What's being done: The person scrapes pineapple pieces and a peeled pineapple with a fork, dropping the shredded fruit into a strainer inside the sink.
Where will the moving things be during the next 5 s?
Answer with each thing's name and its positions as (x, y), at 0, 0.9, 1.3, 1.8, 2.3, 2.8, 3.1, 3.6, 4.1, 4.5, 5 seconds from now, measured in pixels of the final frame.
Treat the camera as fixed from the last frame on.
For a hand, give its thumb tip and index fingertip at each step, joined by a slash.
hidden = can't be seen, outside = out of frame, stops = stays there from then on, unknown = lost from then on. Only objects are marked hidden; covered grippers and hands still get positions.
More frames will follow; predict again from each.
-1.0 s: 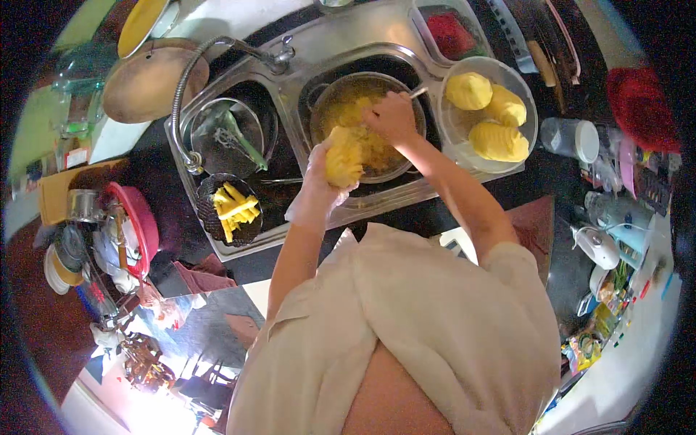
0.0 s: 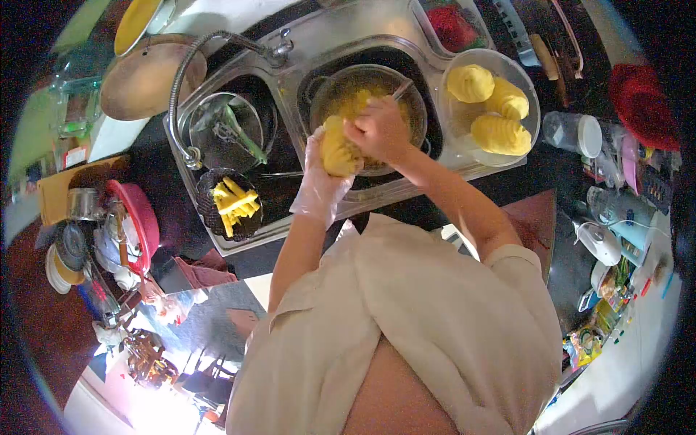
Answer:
metal fork: (397, 94) (399, 84) (406, 81) (391, 98) (404, 91) (395, 91) (411, 85) (401, 86) (423, 137) (430, 113) (395, 82)
left hand: (318, 128)/(338, 125) (331, 137)/(348, 136) (328, 134)/(346, 133) (338, 141)/(345, 133) (357, 147)/(351, 132) (334, 130)/(347, 131) (335, 135)/(348, 132) (332, 135)/(348, 137) (332, 129)/(354, 125) (326, 125)/(342, 122) (330, 142)/(339, 134)
right hand: (350, 120)/(366, 125) (348, 108)/(363, 114) (357, 107)/(371, 112) (344, 128)/(360, 131) (356, 114)/(372, 119) (350, 122)/(363, 125) (353, 113)/(367, 115) (355, 110)/(368, 114) (367, 129)/(377, 132) (361, 114)/(382, 124) (349, 118)/(366, 122)

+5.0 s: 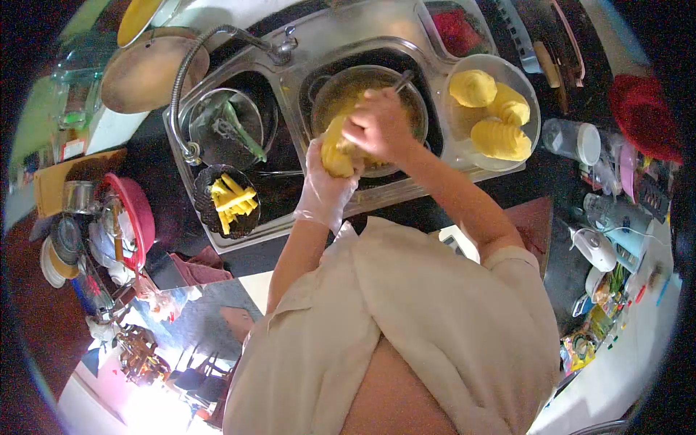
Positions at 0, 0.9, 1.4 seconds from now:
partly shredded peeled pineapple: (338, 147) (346, 152) (350, 155)
metal fork: (399, 85) (414, 84) (407, 89)
left hand: (331, 142)/(341, 135) (345, 150)/(341, 142) (366, 165)/(353, 144)

